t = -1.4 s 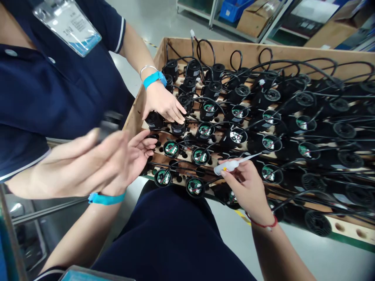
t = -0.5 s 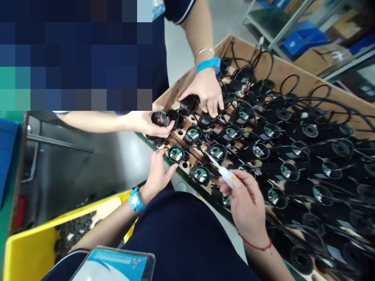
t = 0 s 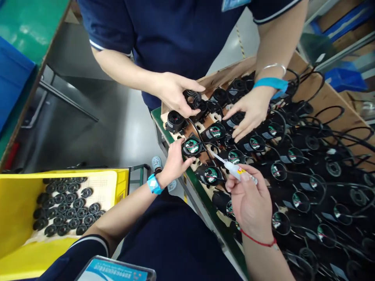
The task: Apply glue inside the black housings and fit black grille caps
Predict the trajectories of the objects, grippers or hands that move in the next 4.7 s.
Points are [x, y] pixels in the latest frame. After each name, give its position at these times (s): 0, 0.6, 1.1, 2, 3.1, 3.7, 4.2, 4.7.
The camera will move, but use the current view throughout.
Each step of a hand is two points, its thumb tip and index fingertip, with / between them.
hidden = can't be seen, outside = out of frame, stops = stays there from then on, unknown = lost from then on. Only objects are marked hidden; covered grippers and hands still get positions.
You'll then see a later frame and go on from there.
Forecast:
small white glue bottle: [238, 172] [236, 165] [215, 156] [212, 158] [209, 154] [206, 152] [209, 154] [230, 154]
right hand: [241, 172]/[239, 168] [232, 164]/[234, 158] [205, 156]/[211, 149] [203, 157]/[207, 149] [201, 153]/[206, 148] [197, 151]/[202, 145] [201, 152]/[206, 147] [226, 151]/[227, 151]

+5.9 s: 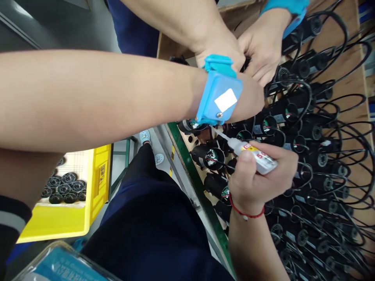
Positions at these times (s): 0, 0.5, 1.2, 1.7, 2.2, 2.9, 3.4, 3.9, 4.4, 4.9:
small white glue bottle: [254, 157] [231, 143] [233, 144] [252, 142] [243, 125] [234, 124] [236, 123] [238, 122] [244, 125] [265, 133]
right hand: [245, 153]/[251, 146] [217, 140]/[226, 132] [217, 140]/[224, 135] [258, 139]/[251, 139] [242, 119]/[236, 124] [228, 121]/[224, 124] [227, 121]/[226, 123] [227, 121]/[227, 122] [235, 121]/[232, 126] [278, 128]/[264, 130]

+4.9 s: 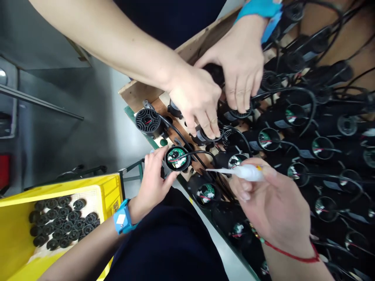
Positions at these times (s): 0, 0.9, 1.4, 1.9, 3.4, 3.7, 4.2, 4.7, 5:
small white glue bottle: [248, 173] outside outside outside outside outside outside outside outside
left hand: [176, 170]/[168, 148] [215, 215]/[220, 194] [212, 209]/[212, 184] [176, 184]/[172, 169] [182, 234]/[192, 233] outside outside outside outside
right hand: [262, 166]/[247, 167] outside outside outside outside outside outside outside outside

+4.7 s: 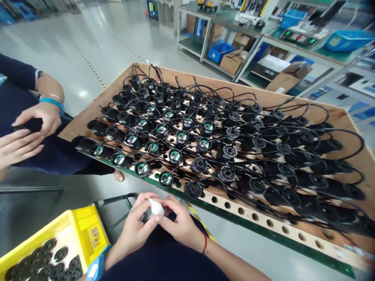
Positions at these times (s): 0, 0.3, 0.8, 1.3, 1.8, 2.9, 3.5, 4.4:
small white glue bottle: [157, 208] [151, 223] [141, 242] [125, 244] [130, 242] [148, 210] [149, 203] [147, 208]
left hand: [157, 214]/[161, 205] [150, 234]/[156, 223] [134, 262]/[143, 245] [118, 263]/[127, 247] [125, 257]/[134, 243] [149, 216]/[152, 209] [150, 208]/[153, 203] [147, 213]/[150, 206]
right hand: [156, 220]/[152, 207] [148, 233]/[146, 219] [139, 253]/[144, 233] [122, 258]/[129, 240] [128, 254]/[131, 238] [147, 218]/[145, 214] [148, 210]/[145, 207] [146, 216]/[144, 213]

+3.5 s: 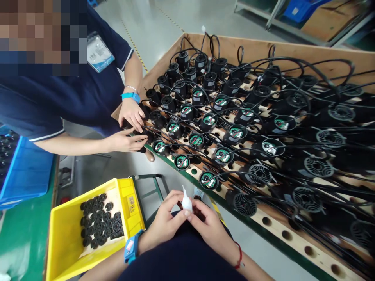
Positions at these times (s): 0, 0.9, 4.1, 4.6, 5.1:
small white glue bottle: [187, 204] [184, 208] [166, 217] stops
left hand: [189, 211]/[192, 205] [186, 216]/[188, 207] [168, 240]/[173, 219] [166, 233]/[171, 214] [170, 235]/[174, 216]

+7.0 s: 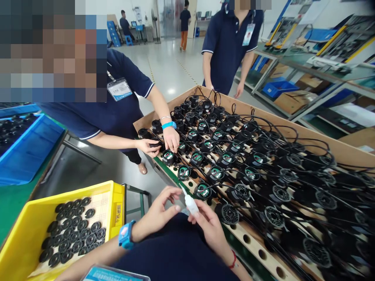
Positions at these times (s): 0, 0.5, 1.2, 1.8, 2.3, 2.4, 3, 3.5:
small white glue bottle: [192, 205] [212, 186] [195, 170] [185, 167] [180, 164] [184, 165] [203, 186] [206, 191]
left hand: [178, 204]/[180, 191] [167, 164]/[163, 155] [167, 164]/[168, 151] [166, 163]/[170, 152] [163, 163]/[168, 151] [158, 160]/[165, 149] [181, 148]/[184, 150] [186, 144]/[186, 148]
right hand: [194, 211]/[189, 203] [216, 189]/[212, 184] [199, 172]/[196, 170] [185, 167]/[186, 167] [179, 163]/[184, 162] [184, 163]/[187, 163] [205, 186]/[205, 184] [207, 192]/[208, 190]

